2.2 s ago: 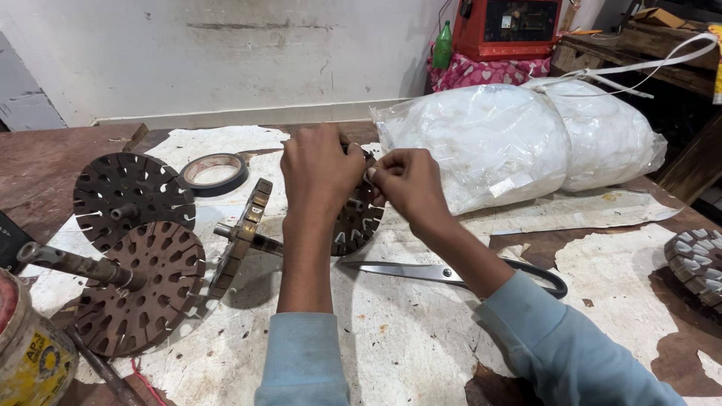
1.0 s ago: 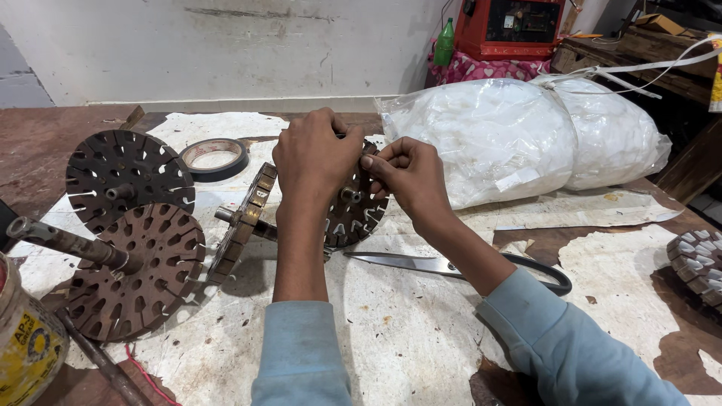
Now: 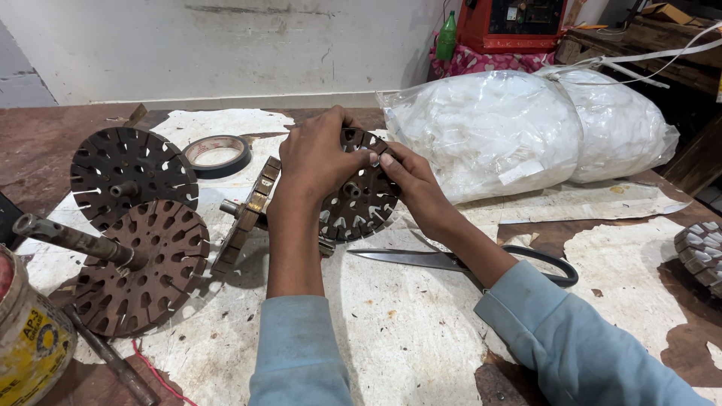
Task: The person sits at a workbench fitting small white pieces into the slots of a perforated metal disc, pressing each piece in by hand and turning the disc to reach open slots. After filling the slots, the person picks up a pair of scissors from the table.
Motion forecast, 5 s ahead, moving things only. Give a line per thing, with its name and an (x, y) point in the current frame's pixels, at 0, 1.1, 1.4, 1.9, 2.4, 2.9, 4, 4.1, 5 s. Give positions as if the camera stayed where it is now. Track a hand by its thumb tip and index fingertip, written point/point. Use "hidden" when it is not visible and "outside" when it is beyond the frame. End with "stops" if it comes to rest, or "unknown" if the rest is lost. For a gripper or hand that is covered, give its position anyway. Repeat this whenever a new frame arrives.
dark slotted metal disc with shaft and white inserts: (352, 188) (352, 189) (350, 183) (357, 182) (360, 177) (360, 179) (365, 184) (365, 183) (383, 183)
small white insulation piece: (373, 158) hidden hidden (343, 144) hidden hidden hidden hidden hidden
left hand: (374, 159)/(350, 132) (385, 147)/(382, 119) (370, 127)/(341, 98) (368, 143)/(343, 113) (367, 137)/(341, 122) (370, 140)/(342, 126) (353, 121)/(371, 123) (353, 124)/(370, 122) (382, 143)/(378, 118)
right hand: (383, 154)/(366, 156) (380, 156)/(372, 142) (374, 145)/(362, 147) (385, 141)/(375, 152) (376, 139)/(367, 146) (381, 138)/(372, 150) (376, 143)/(373, 141) (376, 142)/(372, 135) (392, 143)/(380, 132)

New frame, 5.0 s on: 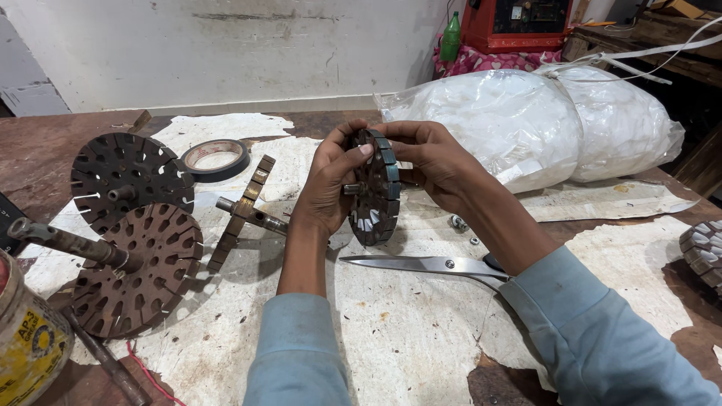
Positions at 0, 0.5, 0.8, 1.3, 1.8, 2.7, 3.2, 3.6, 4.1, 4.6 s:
dark slotted metal disc with shaft and white inserts: (373, 187) (382, 185) (388, 186) (391, 189) (393, 186) (395, 190) (395, 193) (384, 197) (368, 180) (364, 181)
left hand: (370, 147)/(368, 122) (386, 146)/(379, 123) (396, 151)/(388, 124) (406, 149)/(395, 124) (409, 150)/(400, 124) (412, 153)/(404, 128) (414, 162)/(409, 132) (390, 164)/(385, 129) (362, 127)/(353, 126) (355, 134)/(345, 134)
right hand: (382, 146)/(370, 135) (396, 149)/(382, 133) (405, 147)/(389, 137) (417, 104)/(402, 139) (410, 125)/(389, 143) (410, 124)/(388, 134) (413, 129)/(389, 150) (382, 124)/(384, 141) (379, 135)/(382, 119) (377, 139)/(370, 133)

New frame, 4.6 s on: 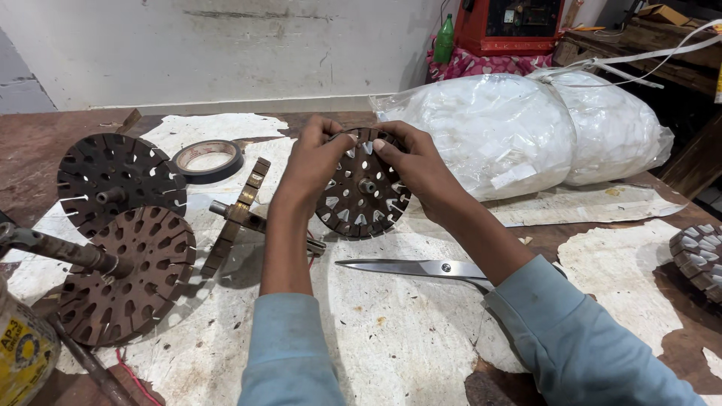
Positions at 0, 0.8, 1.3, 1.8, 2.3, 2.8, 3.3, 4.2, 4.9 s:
dark slotted metal disc with shaft and white inserts: (362, 184) (364, 186) (364, 190) (360, 193) (368, 195) (366, 194) (366, 194) (369, 197) (372, 198)
left hand: (353, 136)/(343, 136) (358, 135)/(347, 133) (356, 141)/(354, 145) (364, 137)/(348, 141) (361, 142)/(353, 143) (357, 135)/(361, 138) (356, 139)/(360, 142) (367, 148)/(368, 141) (369, 147)/(374, 145)
right hand: (376, 141)/(368, 135) (376, 145)/(371, 137) (375, 149)/(369, 143) (374, 147)/(361, 136) (374, 143)/(370, 156) (387, 130)/(371, 150) (385, 130)/(372, 151) (396, 140)/(383, 161) (382, 154)/(371, 159)

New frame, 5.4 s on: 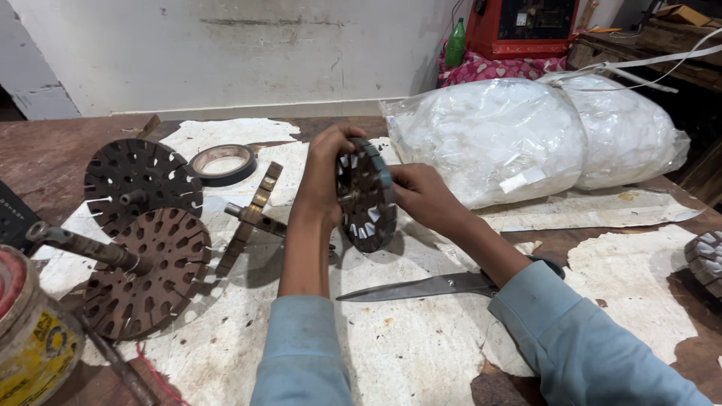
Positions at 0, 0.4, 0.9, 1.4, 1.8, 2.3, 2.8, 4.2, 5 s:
dark slotted metal disc with shaft and white inserts: (368, 195) (364, 185) (380, 167) (385, 164) (374, 164) (377, 164) (374, 166) (365, 170) (372, 174)
small white insulation piece: hidden hidden hidden hidden (379, 141) (381, 141) (377, 142) (366, 148) hidden
left hand: (348, 142)/(359, 139) (347, 145)/(366, 128) (375, 135)/(372, 103) (378, 133)/(380, 107) (366, 134)/(377, 126) (370, 136)/(373, 128) (369, 142)/(369, 131) (356, 150)/(356, 133) (354, 171)/(332, 128)
right hand: (375, 183)/(380, 190) (375, 172)/(391, 181) (392, 158)/(406, 164) (401, 142)/(397, 146) (386, 143)/(393, 148) (385, 141)/(382, 145) (380, 144)/(377, 146) (368, 165)/(367, 151) (378, 192)/(370, 162)

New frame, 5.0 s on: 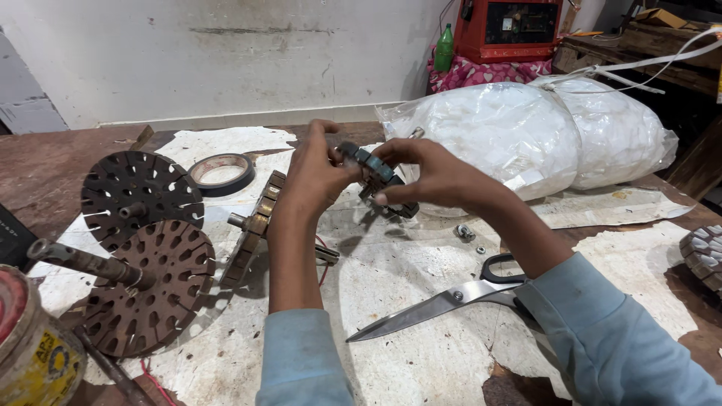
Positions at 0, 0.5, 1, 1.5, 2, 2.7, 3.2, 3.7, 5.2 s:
dark slotted metal disc with shaft and white inserts: (379, 178) (390, 172) (382, 207) (381, 206) (380, 199) (383, 196) (371, 195) (361, 197) (369, 193)
left hand: (361, 175)/(336, 133) (384, 171)/(381, 158) (376, 152)/(376, 150) (377, 150)/(377, 151) (367, 144)/(363, 145) (391, 157)/(385, 137) (358, 138)/(356, 138) (360, 139)/(352, 139) (378, 121)/(377, 126)
right hand: (386, 196)/(376, 166) (401, 177)/(402, 154) (394, 182)/(390, 171) (394, 180)/(387, 176) (388, 171)/(392, 162) (443, 183)/(437, 180) (452, 189)/(450, 189) (443, 183)/(445, 184) (410, 144)/(403, 146)

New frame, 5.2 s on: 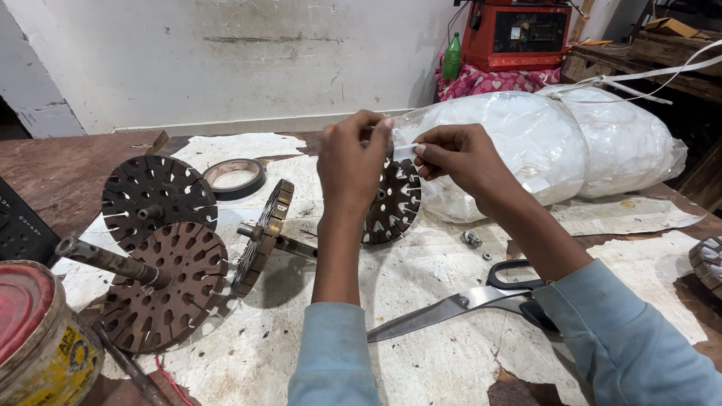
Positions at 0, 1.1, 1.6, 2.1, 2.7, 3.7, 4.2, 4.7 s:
dark slotted metal disc with shaft and white inserts: (379, 194) (379, 194) (379, 194) (379, 194) (379, 194) (379, 194) (387, 195) (397, 196)
small white insulation piece: (405, 148) (409, 136) (416, 126) (422, 129) (410, 135) (413, 151) (386, 157) (397, 162)
left hand: (388, 125)/(386, 130) (402, 128)/(405, 127) (403, 124)/(401, 125) (417, 131)/(415, 132) (404, 132)/(406, 128) (345, 124)/(346, 119) (372, 146)/(371, 146) (379, 144)/(383, 152)
right hand: (419, 148)/(412, 151) (422, 135)/(420, 128) (423, 129)/(422, 118) (428, 132)/(424, 127) (419, 154)/(410, 112) (414, 145)/(414, 141) (389, 155)/(393, 154) (398, 157)/(402, 164)

